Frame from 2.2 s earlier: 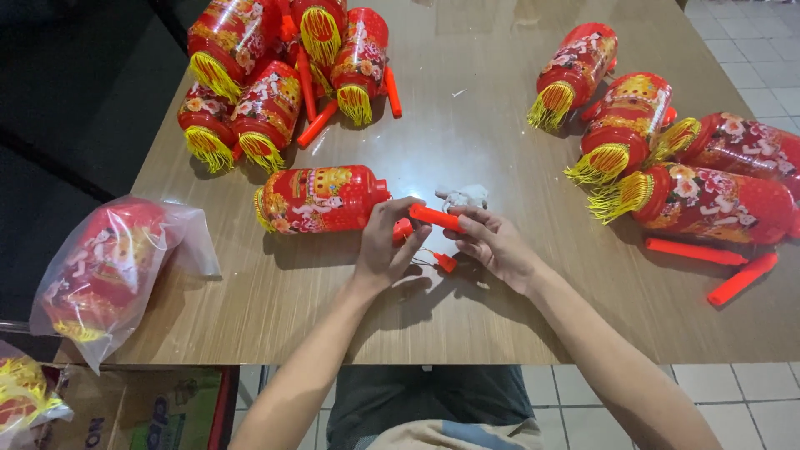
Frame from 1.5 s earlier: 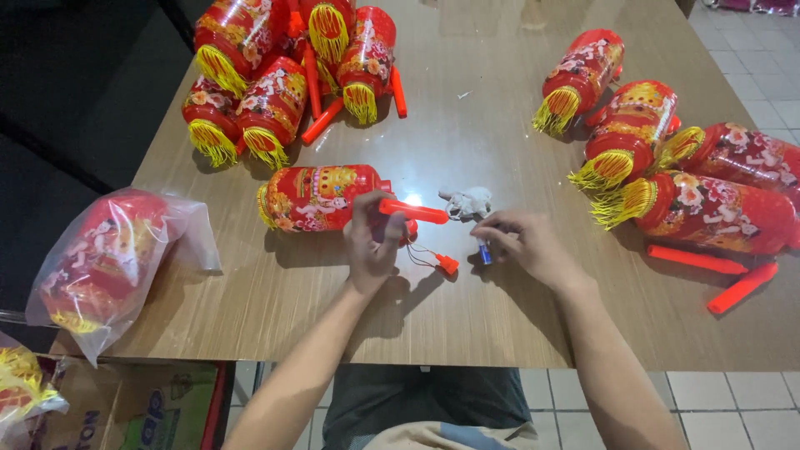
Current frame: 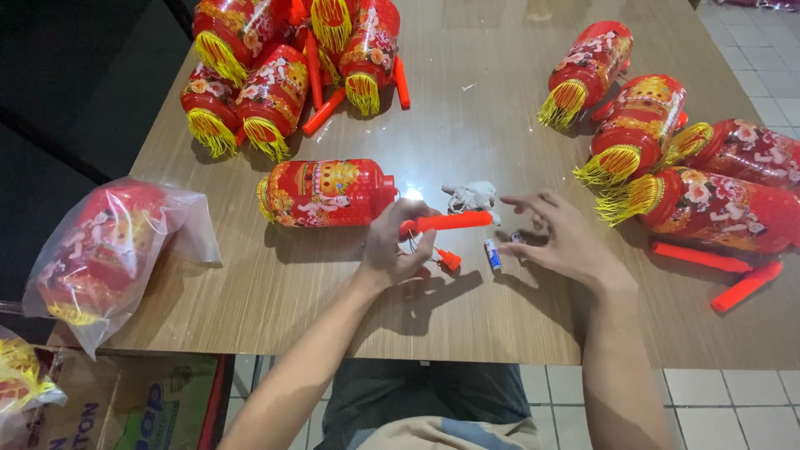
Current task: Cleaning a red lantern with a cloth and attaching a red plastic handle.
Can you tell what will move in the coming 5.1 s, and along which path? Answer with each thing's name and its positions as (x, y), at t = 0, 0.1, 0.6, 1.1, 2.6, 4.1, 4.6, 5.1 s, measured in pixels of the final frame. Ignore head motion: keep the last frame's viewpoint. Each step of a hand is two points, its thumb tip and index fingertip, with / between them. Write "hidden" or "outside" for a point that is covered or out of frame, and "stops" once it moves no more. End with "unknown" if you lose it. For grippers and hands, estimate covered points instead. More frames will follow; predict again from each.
red plastic handle: (452, 221) (468, 225) (525, 193) (482, 221) stops
small red handle cap: (450, 260) (450, 260) (450, 256) (440, 220) stops
left hand: (439, 231)/(429, 213) (449, 242)/(444, 219) (452, 265)/(450, 246) (445, 232)/(449, 209) stops
right hand: (498, 252)/(503, 206) (485, 256)/(483, 206) (519, 205)/(513, 192) (487, 224)/(488, 212) (473, 232)/(474, 212) (482, 226)/(486, 205) (480, 224)/(484, 211) (483, 226)/(488, 218)

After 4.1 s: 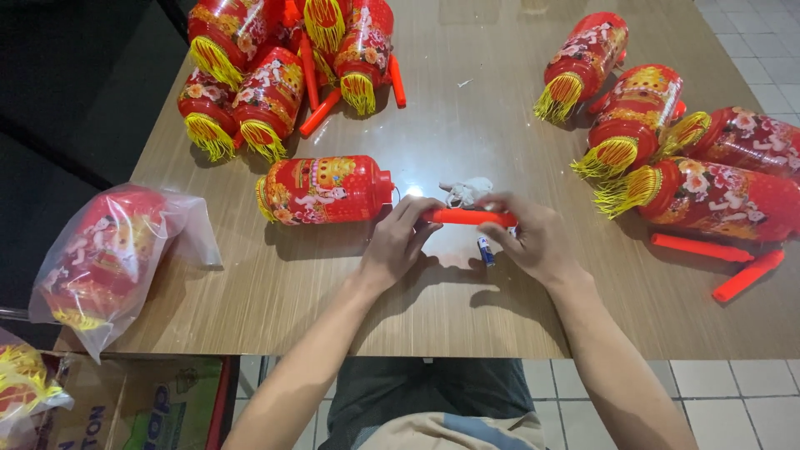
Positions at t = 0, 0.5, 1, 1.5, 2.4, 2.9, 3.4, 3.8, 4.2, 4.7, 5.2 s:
red lantern with yellow tassel: (324, 190) (324, 190) (324, 190) (324, 190) (324, 190) (424, 136) (400, 64) (391, 41) (382, 42) (407, 28) (498, 50)
red plastic handle: (474, 217) (472, 215) (473, 221) (472, 221) (490, 197) (489, 125) (438, 47) (429, 3) (421, 32) (473, 55) (535, 83)
small red handle cap: (434, 215) (432, 215) (434, 218) (438, 220) (455, 188) (492, 82) (435, 33) hidden hidden hidden hidden
left hand: (440, 224)/(442, 206) (437, 221)/(440, 205) (440, 226)/(444, 209) (441, 228)/(444, 212) (346, 256)/(361, 162) (407, 127)/(393, 133) (418, 65)/(380, 75) (394, 37)/(361, 53) (389, 49)/(357, 52) (425, 37)/(404, 51) (346, 21)/outside
right hand: (478, 224)/(482, 202) (476, 222)/(480, 208) (480, 224)/(484, 215) (479, 223)/(478, 214) (520, 185)/(515, 223) (499, 158)/(495, 150) (438, 88)/(449, 71) (423, 55)/(428, 45) (417, 72)/(417, 77) (446, 70)/(439, 80) (362, 86)/(373, 64)

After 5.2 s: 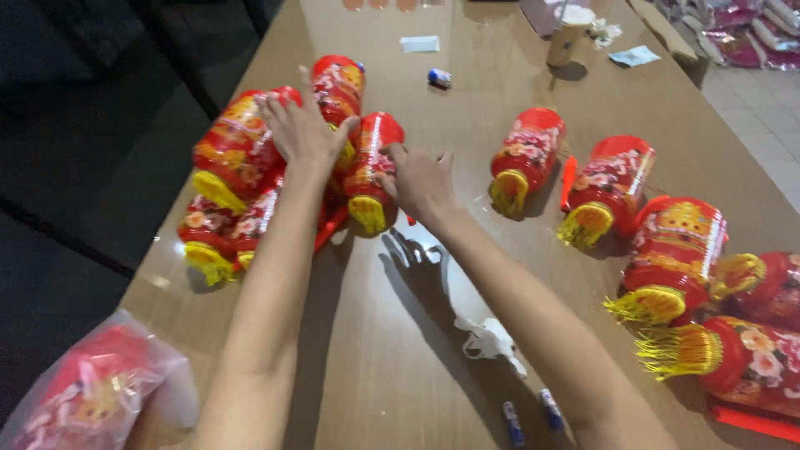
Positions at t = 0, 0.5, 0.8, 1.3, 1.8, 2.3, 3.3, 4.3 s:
white cloth: (491, 340) (491, 340) (491, 340) (491, 340) (491, 340) (454, 310) (327, 394) (361, 355)
red lantern with yellow tassel: (338, 90) (356, 72) (346, 54) (373, 211) (383, 310) (390, 301) (377, 294) (388, 300)
red plastic handle: hidden hidden (373, 92) (462, 238) (446, 368) (429, 333) hidden hidden
left hand: (360, 116)/(300, 67) (377, 112)/(336, 64) (357, 106)/(312, 56) (337, 278)/(331, 220) (363, 314)/(380, 276) (357, 291)/(392, 284) (332, 283)/(385, 276) (353, 287)/(398, 283)
right hand: (375, 174)/(384, 153) (392, 172)/(406, 160) (403, 173)/(412, 157) (428, 212)/(426, 186) (433, 363)/(440, 307) (471, 289)/(456, 276) (359, 421)/(376, 306) (371, 367)/(402, 270)

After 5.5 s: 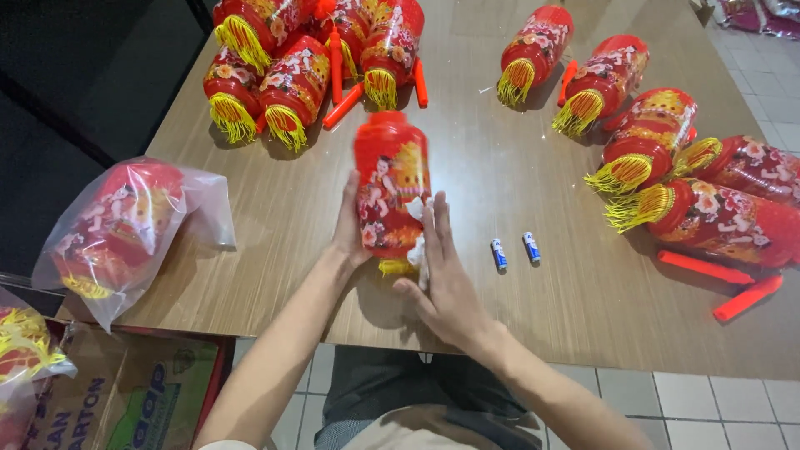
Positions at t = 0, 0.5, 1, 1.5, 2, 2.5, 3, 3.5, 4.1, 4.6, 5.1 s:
white cloth: (419, 225) (436, 200) (438, 176) (437, 221) (453, 170) (442, 192) (426, 232) (447, 191) (438, 171) (406, 221) (441, 181)
red lantern with yellow tassel: (392, 188) (398, 197) (405, 214) (405, 198) (405, 207) (407, 214) (398, 203) (409, 212) (408, 219) (408, 222) (414, 245)
left hand: (353, 163)/(400, 172) (362, 181)/(397, 179) (374, 184)/(417, 191) (368, 172)/(389, 168) (374, 191)/(402, 188) (376, 194)/(407, 194) (360, 170)/(413, 180) (366, 176)/(405, 192) (390, 163)/(428, 197) (377, 173)/(427, 195) (390, 207)/(430, 213)
right hand: (393, 282)/(425, 205) (437, 222)/(440, 172) (443, 193)/(454, 133) (434, 237)/(449, 184) (452, 166)/(444, 123) (437, 191)/(456, 129) (423, 253)/(436, 186) (447, 199)/(449, 165) (444, 180)/(438, 137) (402, 257)/(407, 180) (454, 189)/(452, 180)

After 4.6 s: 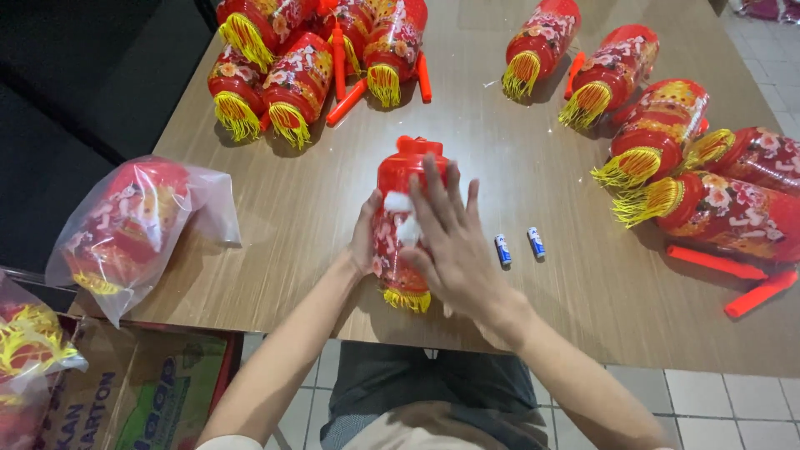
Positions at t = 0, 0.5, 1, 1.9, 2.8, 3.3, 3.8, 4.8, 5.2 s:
white cloth: (404, 217) (439, 177) (419, 209) (454, 183) (448, 189) (400, 207) (415, 220) (425, 214) (404, 170)
red lantern with yellow tassel: (409, 219) (416, 242) (387, 201) (399, 212) (402, 210) (410, 208) (384, 186) (401, 186) (407, 205)
left hand: (377, 170)/(428, 192) (391, 204)/(432, 209) (340, 163)/(399, 163) (362, 179)/(409, 180) (365, 159)/(406, 184) (370, 174)/(410, 178) (345, 170)/(388, 162) (357, 159)/(402, 160) (367, 175)/(404, 170)
right hand: (401, 254)/(406, 177) (453, 186)/(452, 177) (404, 265)/(417, 199) (411, 246)/(453, 170) (419, 221)/(429, 179) (380, 282)/(400, 195) (385, 294)/(418, 212) (429, 238)/(433, 185) (381, 211)/(383, 149)

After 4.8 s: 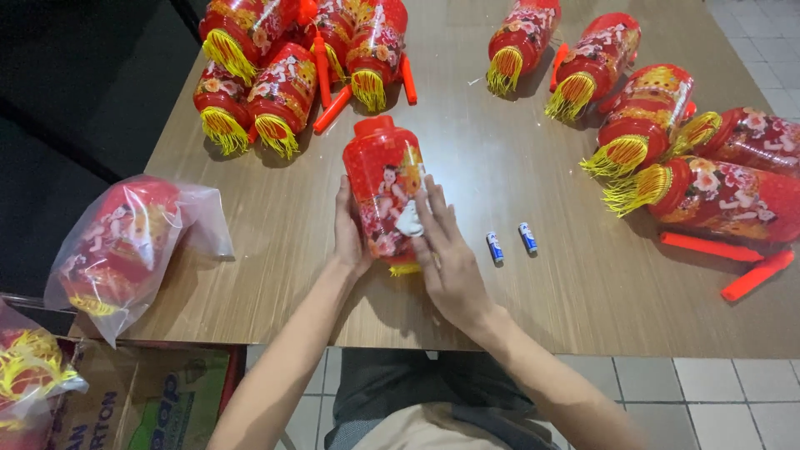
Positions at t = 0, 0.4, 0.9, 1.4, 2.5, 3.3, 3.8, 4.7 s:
white cloth: (410, 217) (385, 175) (424, 175) (389, 173) (433, 150) (403, 235) (374, 271) (420, 275)
red lantern with yellow tassel: (388, 190) (395, 208) (396, 210) (400, 224) (404, 212) (363, 186) stops
left hand: (341, 166)/(388, 164) (353, 181)/(391, 174) (363, 222)/(363, 156) (375, 230)/(383, 170) (361, 172)/(404, 168) (309, 177)/(367, 159) (319, 177)/(373, 161) (305, 177)/(372, 163)
right hand: (415, 241)/(417, 188) (364, 217)/(362, 155) (425, 177)/(422, 158) (392, 175)/(370, 156) (396, 190)/(418, 135) (418, 261)/(420, 243) (390, 289)/(389, 275) (410, 262)/(401, 248)

